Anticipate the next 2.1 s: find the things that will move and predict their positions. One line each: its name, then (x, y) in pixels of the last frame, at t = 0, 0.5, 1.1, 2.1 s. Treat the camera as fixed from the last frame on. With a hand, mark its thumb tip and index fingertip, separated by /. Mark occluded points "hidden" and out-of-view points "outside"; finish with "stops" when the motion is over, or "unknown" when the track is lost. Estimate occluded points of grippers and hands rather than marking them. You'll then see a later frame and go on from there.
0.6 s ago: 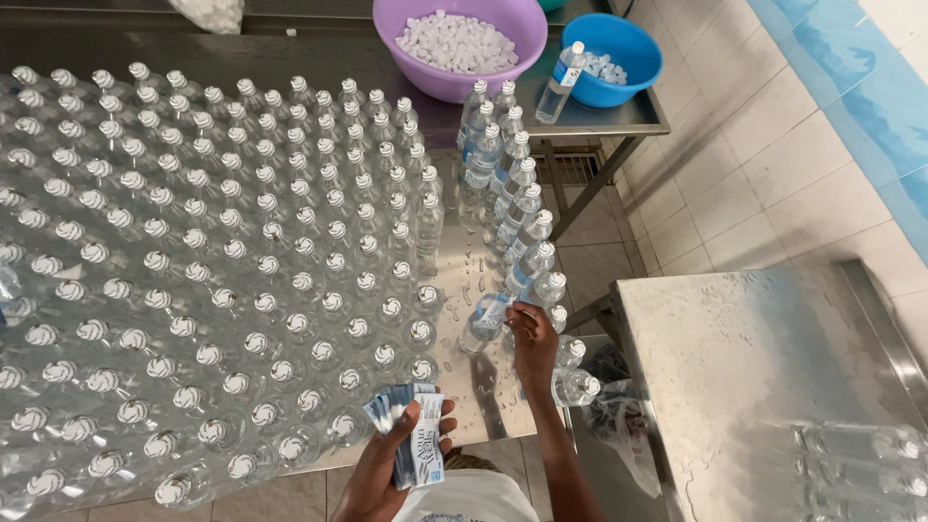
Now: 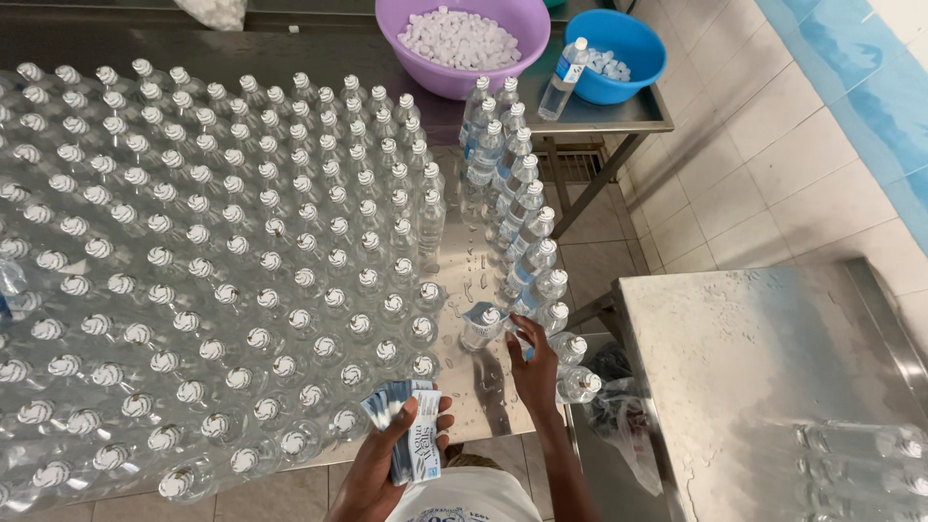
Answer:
clear water bottle with white cap: (480, 328) (485, 327) (483, 329) (478, 297)
right hand: (511, 338)/(516, 318) (479, 341)/(518, 296) (466, 349)/(489, 316) (469, 312)/(489, 277)

